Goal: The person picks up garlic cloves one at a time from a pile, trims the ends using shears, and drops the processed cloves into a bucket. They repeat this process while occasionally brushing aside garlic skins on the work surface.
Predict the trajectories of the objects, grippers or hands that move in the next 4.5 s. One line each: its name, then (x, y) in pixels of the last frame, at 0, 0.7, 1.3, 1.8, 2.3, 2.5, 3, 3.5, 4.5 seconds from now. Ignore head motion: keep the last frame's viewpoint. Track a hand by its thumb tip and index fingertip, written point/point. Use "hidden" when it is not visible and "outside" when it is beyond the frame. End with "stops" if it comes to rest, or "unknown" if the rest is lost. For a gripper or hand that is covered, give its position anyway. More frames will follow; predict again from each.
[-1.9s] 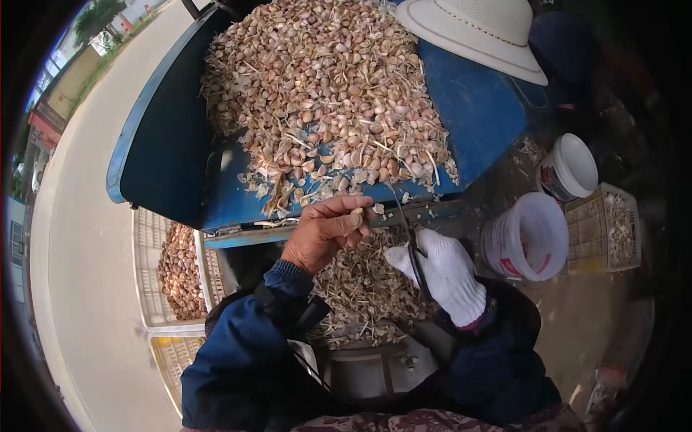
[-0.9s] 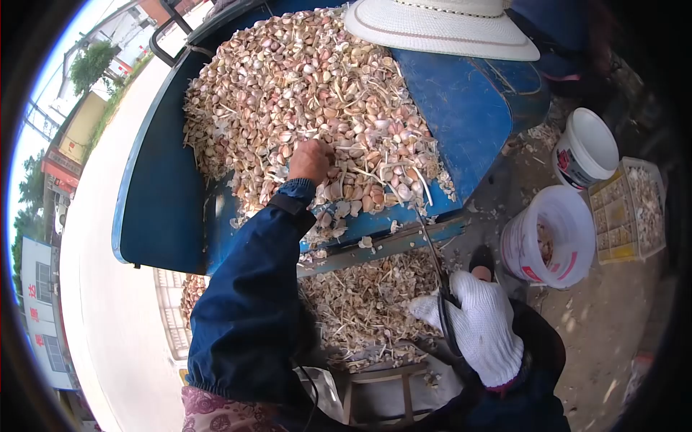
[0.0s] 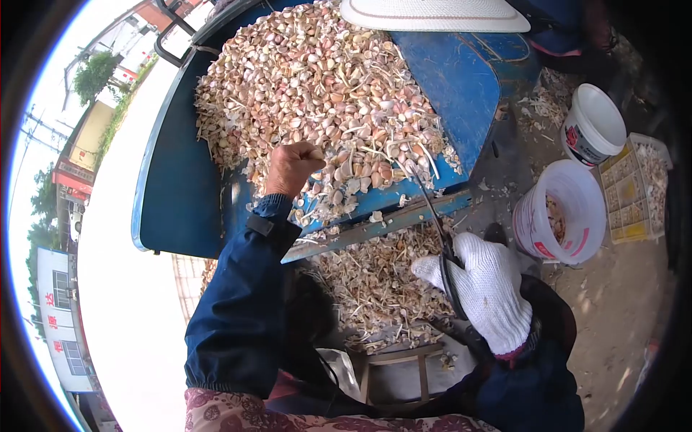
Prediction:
black metal shears: (443, 243) (392, 256) (393, 242) (377, 235) (365, 235) (368, 219) (213, 228) (124, 290) (405, 215)
garlic clove: (318, 156) (337, 218) (372, 268) (354, 272) (355, 272) (343, 254) (218, 247) hidden hidden
left hand: (320, 164)/(319, 157) (340, 228)/(340, 224) (384, 282)/(388, 271) (366, 279)/(362, 273) (369, 289)/(363, 283) (331, 278)/(332, 277) (236, 270)/(254, 281) (217, 269)/(224, 268) (227, 215)/(231, 211)
right hand: (418, 267)/(460, 276) (384, 296)/(429, 269) (378, 266)/(395, 258) (355, 262)/(361, 267) (350, 279)/(358, 268) (351, 242)/(351, 241) (208, 243)/(222, 232) (131, 299)/(137, 294) (375, 215)/(378, 229)

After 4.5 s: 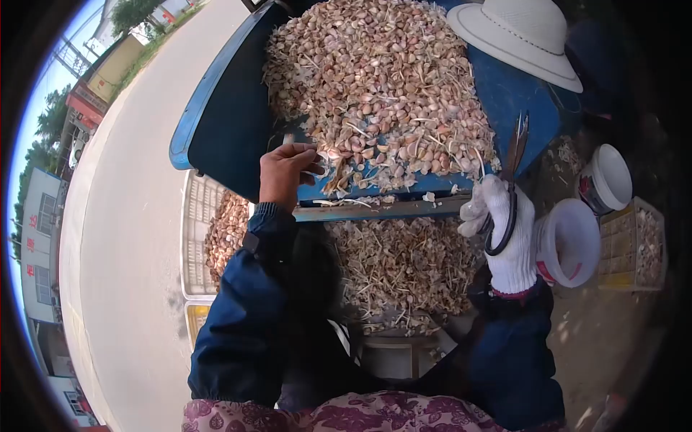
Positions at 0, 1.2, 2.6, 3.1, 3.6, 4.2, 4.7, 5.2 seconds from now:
black metal shears: (508, 181) (492, 196) (500, 212) (465, 220) (478, 221) (442, 229) (435, 221) (438, 237)
garlic clove: hidden hidden hidden (398, 165) (393, 176) (398, 186) (414, 188) (420, 207)
left hand: (313, 151)/(315, 149) (352, 181)/(350, 176) (405, 204)/(403, 202) (399, 165)/(397, 161) (393, 165)/(395, 166) (393, 181)/(403, 177) (415, 189)/(420, 183) (423, 205)/(425, 197)
right hand: (493, 175)/(480, 190) (465, 201)/(473, 212) (482, 217)/(487, 231) (445, 230)/(472, 242) (458, 227)/(485, 243) (424, 247)/(452, 248) (415, 248)/(451, 245) (422, 242)/(438, 254)

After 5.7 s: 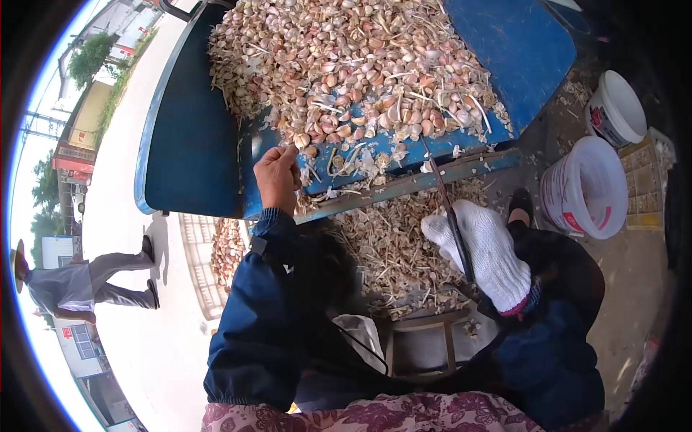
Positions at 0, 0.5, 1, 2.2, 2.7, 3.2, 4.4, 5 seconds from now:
black metal shears: (449, 211) (447, 206) (455, 202) (417, 199) (413, 207) (443, 191) (489, 182) (489, 184)
garlic clove: hidden hidden (324, 129) (356, 152) (364, 168) hidden hidden hidden
left hand: (294, 149)/(296, 154) (309, 153)/(310, 149) (325, 137)/(325, 133) (350, 154)/(356, 143) (360, 167)/(361, 156) (316, 136)/(315, 138) (344, 148)/(341, 142) (354, 138)/(359, 137)
right hand: (421, 225)/(447, 239) (418, 229)/(451, 237) (431, 227)/(462, 234) (405, 232)/(443, 221) (393, 240)/(434, 228) (425, 204)/(440, 236) (464, 198)/(477, 231) (471, 199)/(478, 234)

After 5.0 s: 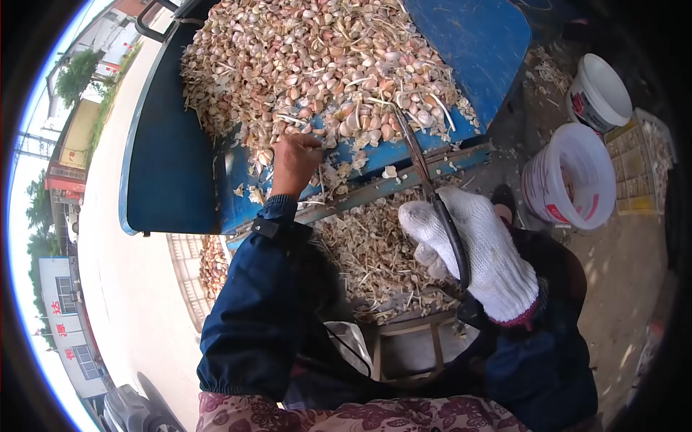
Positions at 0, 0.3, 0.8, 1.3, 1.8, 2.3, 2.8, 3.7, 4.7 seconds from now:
black metal shears: (429, 189) (406, 209) (393, 221) (397, 226) (390, 227) (397, 230) (409, 208) (402, 210) (380, 243)
garlic clove: hidden (315, 160) (329, 166) (337, 179) (334, 186) (335, 202) hidden hidden hidden
garlic clove: hidden hidden hidden hidden hidden hidden hidden (288, 154) (324, 217)
left hand: (314, 150)/(319, 148) (309, 150)/(314, 145) (336, 169)/(330, 166) (340, 193)/(332, 179) (335, 199)/(334, 182) (352, 217)/(341, 199) (200, 257)/(186, 254) (293, 157)/(280, 157) (338, 231)/(324, 213)
right hand: (403, 208)/(425, 241) (377, 228)/(406, 244) (370, 246)/(414, 246) (378, 264)/(424, 246) (378, 272)/(426, 244) (367, 255)/(399, 261) (384, 234)/(414, 232) (373, 239)/(405, 238) (364, 278)/(412, 252)

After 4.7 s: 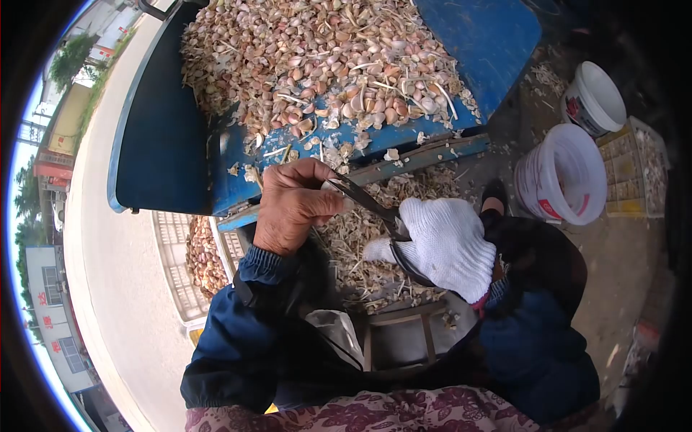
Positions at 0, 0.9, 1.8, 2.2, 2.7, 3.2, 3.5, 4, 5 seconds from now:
black metal shears: (389, 219) (378, 226) (394, 210) (401, 207) (402, 207) (372, 211) (380, 212) (402, 181) (407, 194)
garlic clove: (333, 189) (331, 199) (299, 190) hidden hidden hidden hidden hidden hidden
garlic clove: hidden hidden hidden (261, 132) (270, 151) (321, 181) (332, 182) (289, 157) hidden
left hand: (347, 205)/(333, 185) (345, 218)/(335, 199) (293, 187)/(299, 182) (261, 135)/(255, 134) (269, 150)/(267, 147) (315, 177)/(322, 166) (332, 182)/(322, 170) (288, 157)/(291, 156) (324, 142)/(321, 135)
right hand: (373, 254)/(420, 229) (370, 270)/(411, 233) (365, 240)/(398, 248) (375, 240)/(416, 234) (376, 236)/(409, 232) (354, 256)/(401, 232) (359, 248)/(406, 229) (397, 186)/(399, 232) (387, 221)/(425, 224)

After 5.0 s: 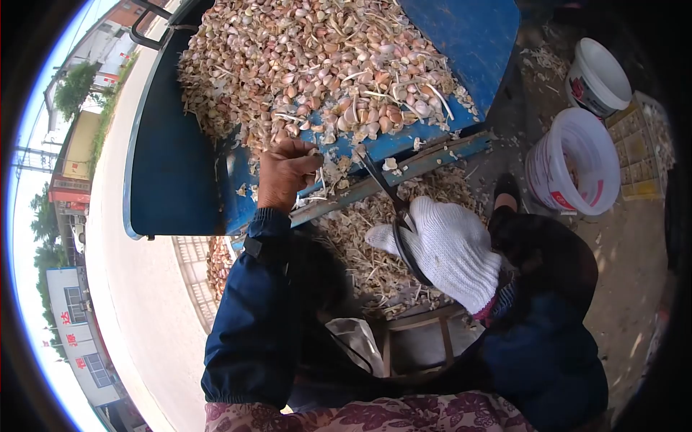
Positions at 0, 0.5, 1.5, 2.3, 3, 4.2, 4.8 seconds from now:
black metal shears: (398, 207) (386, 215) (436, 187) (385, 209) (384, 202) (382, 238) (386, 216)
garlic clove: (316, 154) (337, 189) hidden hidden hidden hidden hidden
garlic clove: hidden hidden (310, 117) (322, 147) (332, 158) (329, 199) (195, 285)
left hand: (319, 160)/(316, 153) (341, 200)/(336, 181) (313, 121)/(313, 116) (312, 141)/(319, 135) (320, 153)/(332, 153) (308, 197)/(320, 189) (188, 292)/(190, 280)
right hand: (378, 237)/(420, 236) (371, 253)/(421, 234) (413, 208)/(427, 233) (372, 231)/(409, 229) (382, 230)/(411, 223) (359, 261)/(395, 260) (363, 226)/(384, 244)

